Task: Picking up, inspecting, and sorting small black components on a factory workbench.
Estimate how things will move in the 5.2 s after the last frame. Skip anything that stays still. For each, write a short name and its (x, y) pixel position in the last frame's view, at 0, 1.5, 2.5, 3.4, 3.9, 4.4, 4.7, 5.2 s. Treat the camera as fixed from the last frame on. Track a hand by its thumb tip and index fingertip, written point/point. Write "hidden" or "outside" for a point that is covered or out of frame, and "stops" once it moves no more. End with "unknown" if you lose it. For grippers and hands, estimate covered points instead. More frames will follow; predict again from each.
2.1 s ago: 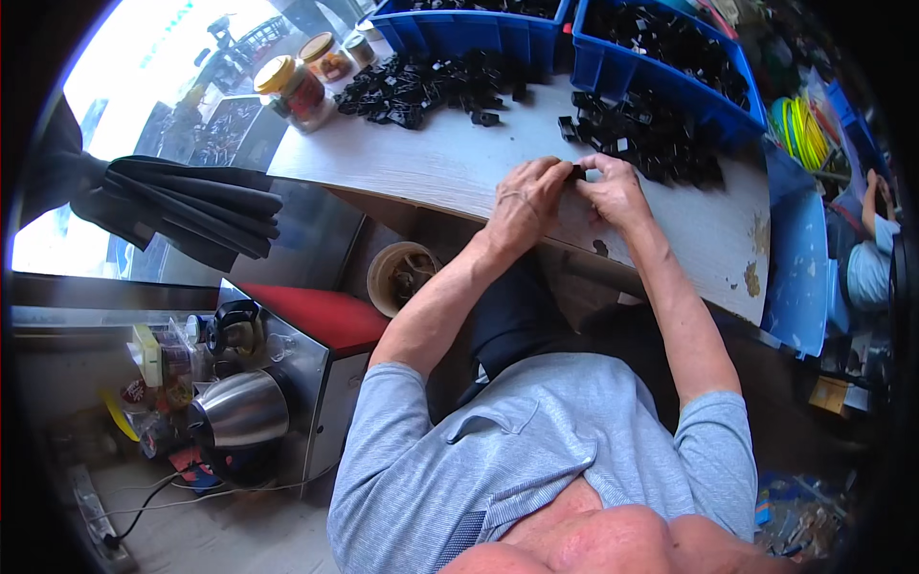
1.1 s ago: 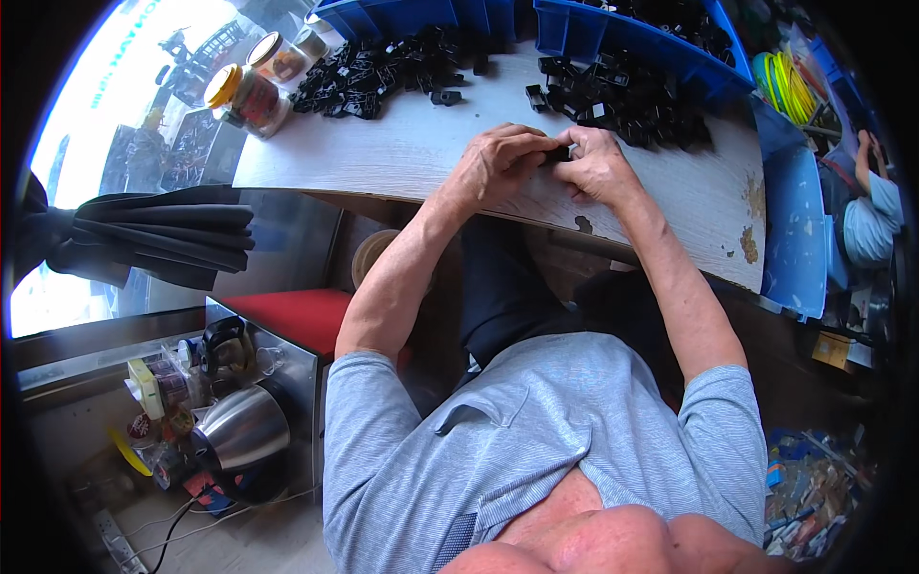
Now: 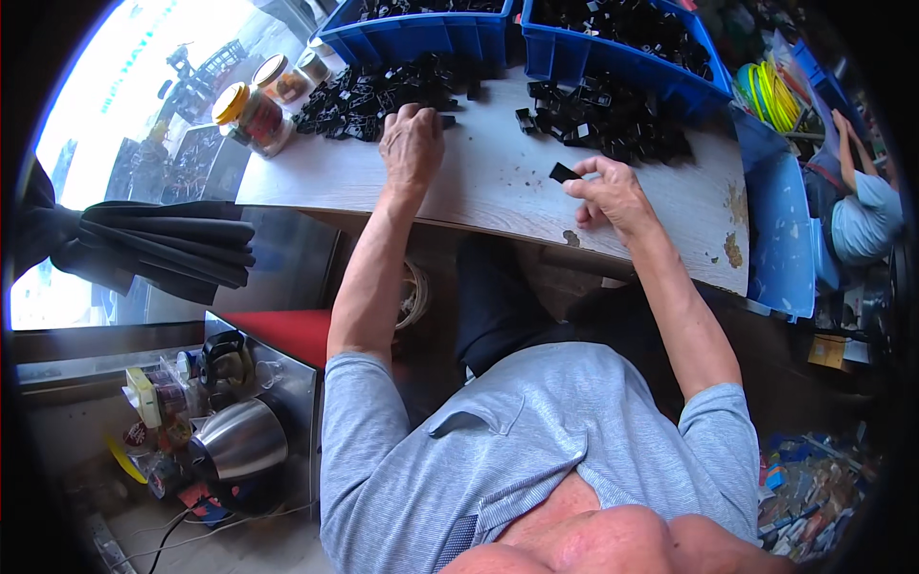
small black plastic insert: hidden (516, 156) (493, 143) (493, 143) (497, 137) (496, 147) (544, 170) hidden
black plastic housing: hidden hidden hidden (570, 167) (532, 156) stops
black plastic housing: hidden (605, 142) (578, 156) (580, 160) (581, 157) (595, 160) (590, 165) (606, 186)
left hand: (438, 116)/(432, 113) (510, 167)/(509, 153) (569, 185)/(580, 163) (557, 180)/(559, 174) (484, 152)/(501, 125) (487, 165)/(494, 138) (538, 180)/(541, 159) (577, 197)/(605, 173)
right hand: (566, 184)/(572, 174) (589, 141)/(606, 134) (582, 165)/(589, 166) (588, 158)/(591, 162) (578, 171)/(592, 163) (593, 166)/(599, 153) (589, 180)/(598, 163) (604, 199)/(592, 181)

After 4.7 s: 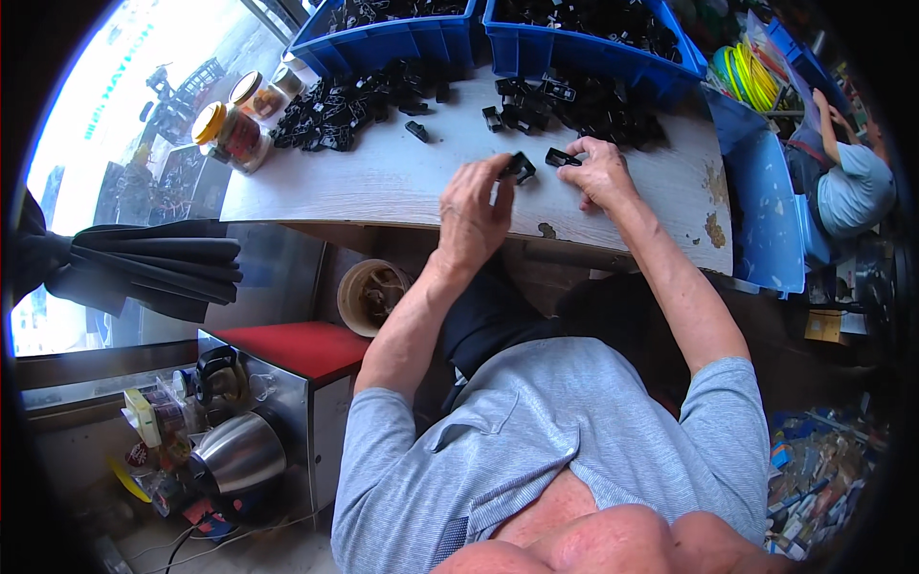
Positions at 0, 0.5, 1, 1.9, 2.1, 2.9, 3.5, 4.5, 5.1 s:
small black plastic insert: (418, 131) (418, 131) (418, 131) (431, 139) (449, 138) (507, 151) hidden hidden hidden
black plastic housing: (524, 174) (524, 174) (524, 174) (524, 174) (524, 174) (509, 153) (511, 158) hidden hidden
black plastic housing: (561, 158) (578, 178) (573, 174) hidden hidden hidden hidden hidden hidden
small black plastic insert: hidden hidden hidden hidden hidden hidden hidden (448, 134) (484, 150)
left hand: (507, 177)/(508, 157) (550, 191)/(576, 164) (516, 179)/(541, 149) (428, 144)/(426, 129) (441, 155)/(445, 134) (496, 155)/(510, 139) (496, 176)/(518, 154) (444, 143)/(436, 129) (489, 165)/(495, 148)
right hand: (561, 173)/(569, 156) (577, 191)/(564, 174) (573, 187)/(573, 171) (549, 158)/(564, 146) (512, 167)/(529, 146) (516, 169)/(522, 157) (520, 173)/(515, 158) (694, 155)/(699, 156) (593, 151)/(600, 148)

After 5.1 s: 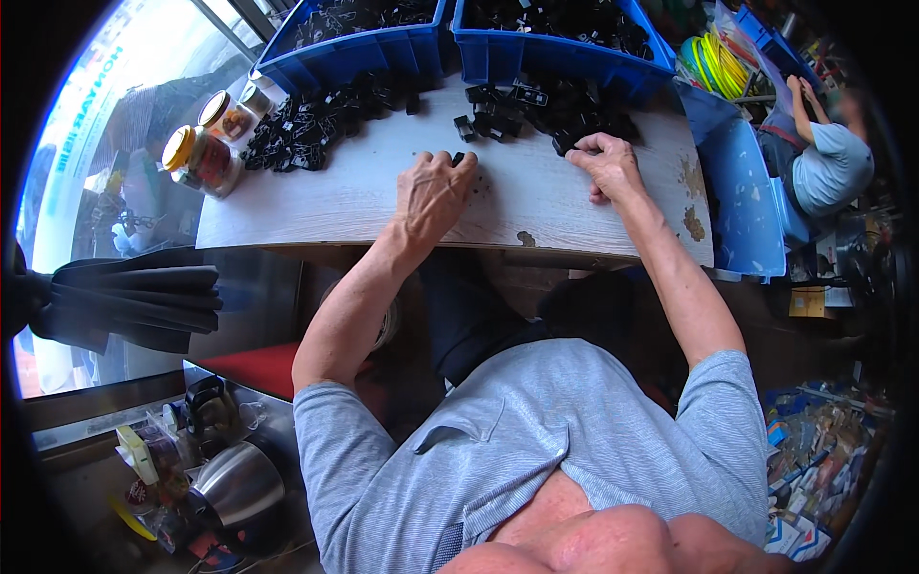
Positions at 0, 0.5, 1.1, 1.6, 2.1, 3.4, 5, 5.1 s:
small black plastic insert: (458, 159) (475, 173) (510, 164) hidden hidden hidden hidden hidden
black plastic housing: (564, 145) (559, 157) (524, 171) (538, 170) (528, 176) hidden hidden hidden
black plastic housing: (465, 128) (465, 128) (465, 128) (465, 128) (465, 128) (467, 127) (487, 155) (488, 155)
left hand: (464, 175)/(469, 157) (459, 184)/(462, 169) (512, 173)/(509, 154) (520, 181)/(530, 164) (489, 176)/(510, 146) (423, 157)/(431, 135) (465, 176)/(483, 146) (466, 175)/(482, 147)
right hand: (568, 153)/(575, 149) (568, 159)/(577, 160) (535, 182)/(540, 174) (536, 183)/(530, 164) (532, 188)/(535, 173) (460, 141)/(480, 120) (484, 168)/(480, 155) (484, 168)/(480, 155)

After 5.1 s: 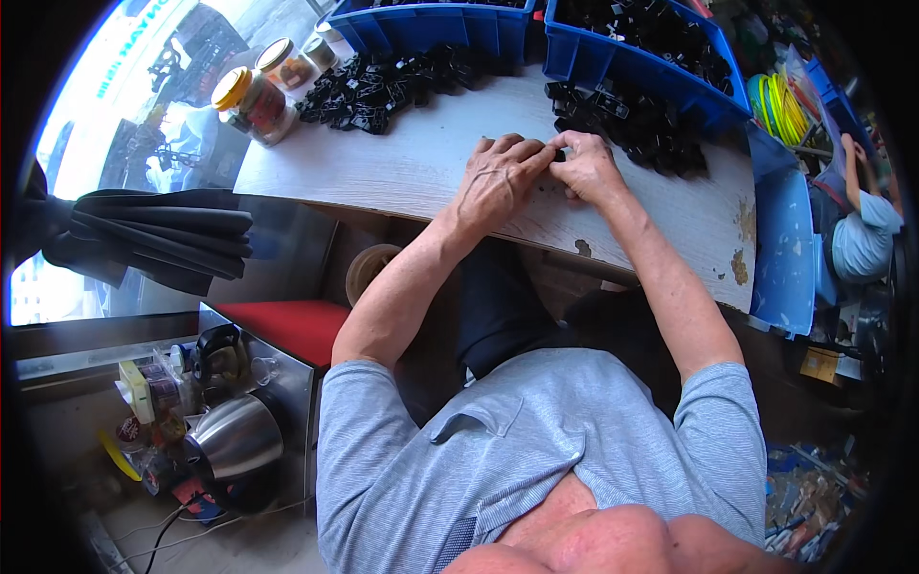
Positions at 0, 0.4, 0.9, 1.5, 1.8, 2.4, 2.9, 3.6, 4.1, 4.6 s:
black plastic housing: (559, 155) (550, 150) (557, 149) (555, 148) (559, 147) (662, 170) hidden hidden hidden hidden
small black plastic insert: hidden hidden hidden hidden (472, 112) (491, 130) (507, 145) (520, 130) (547, 135) (547, 142)
black plastic housing: hidden hidden hidden hidden hidden (569, 131) (569, 131) (568, 131) (563, 153) (567, 155)
left hand: (532, 169)/(554, 145) (487, 82)/(474, 71) (474, 89)/(464, 84) (466, 111)/(470, 97) (466, 127)/(466, 108) (483, 126)/(480, 116) (501, 150)/(503, 134) (513, 140)/(516, 122) (548, 145)/(545, 127) (548, 154)/(550, 135)
right hand: (550, 166)/(548, 153) (549, 164)/(557, 148) (554, 161)/(561, 145) (549, 161)/(559, 144) (550, 160)/(560, 146) (661, 178)/(664, 171) (724, 184)/(726, 184) (576, 148)/(579, 135) (574, 155)/(579, 150) (567, 170)/(571, 163)

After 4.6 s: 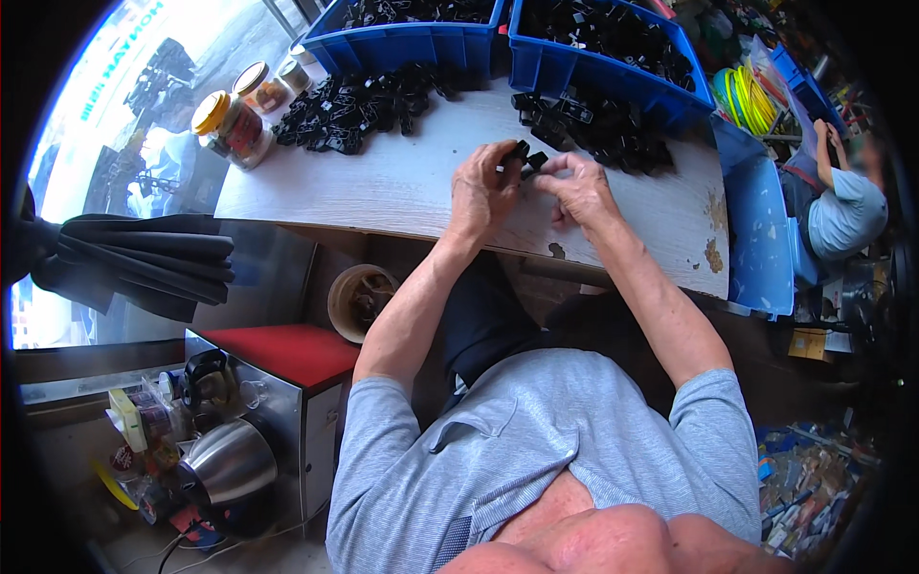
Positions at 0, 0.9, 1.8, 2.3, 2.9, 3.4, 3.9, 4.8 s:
small black plastic insert: hidden hidden (502, 161) (509, 162) (509, 163) (490, 150) (543, 170) hidden
black plastic housing: hidden hidden hidden (589, 121) (585, 123) (542, 139) (553, 179) (568, 180)
left hand: (515, 164)/(516, 145) (519, 185)/(533, 158) (491, 175)/(495, 159) (499, 176)/(504, 158) (500, 176)/(504, 158) (493, 167)/(493, 145) (531, 179)/(541, 162) (549, 184)/(566, 171)
right hand: (535, 178)/(538, 171) (538, 179)/(537, 164) (645, 158)/(655, 146) (571, 126)/(583, 111) (567, 129)/(578, 113) (560, 154)/(566, 149) (558, 189)/(559, 172) (560, 196)/(559, 179)

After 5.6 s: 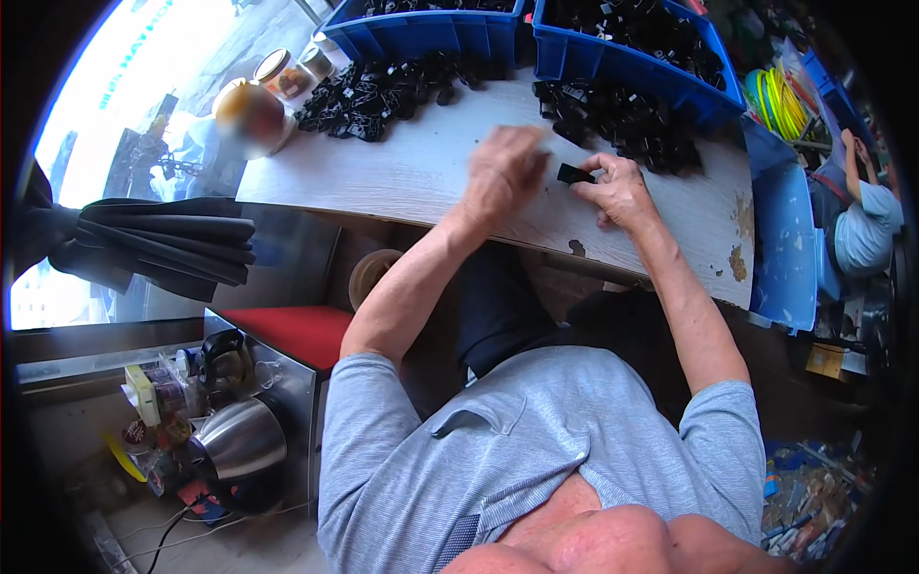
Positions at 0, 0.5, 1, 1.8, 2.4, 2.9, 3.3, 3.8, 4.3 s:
black plastic housing: (576, 175) (584, 172) (729, 183) hidden hidden hidden hidden hidden hidden
small black plastic insert: hidden hidden (513, 144) (513, 146) (508, 147) (514, 147) (569, 167) hidden hidden
black plastic housing: hidden hidden hidden (659, 145) (609, 200) (593, 176) (588, 181) (595, 182) (603, 186)
left hand: (538, 151)/(542, 128) (456, 93)/(445, 97) (496, 157)/(499, 144) (502, 158)/(504, 142) (595, 194)/(604, 172) (514, 159)/(513, 133) (550, 175)/(562, 155) (575, 183)/(596, 169) (576, 201)/(598, 177)
right hand: (579, 190)/(581, 174) (580, 185)/(589, 175) (722, 173)/(728, 173) (642, 149)/(654, 133) (606, 182)/(607, 193) (597, 189)/(606, 169) (595, 196)/(598, 180) stops

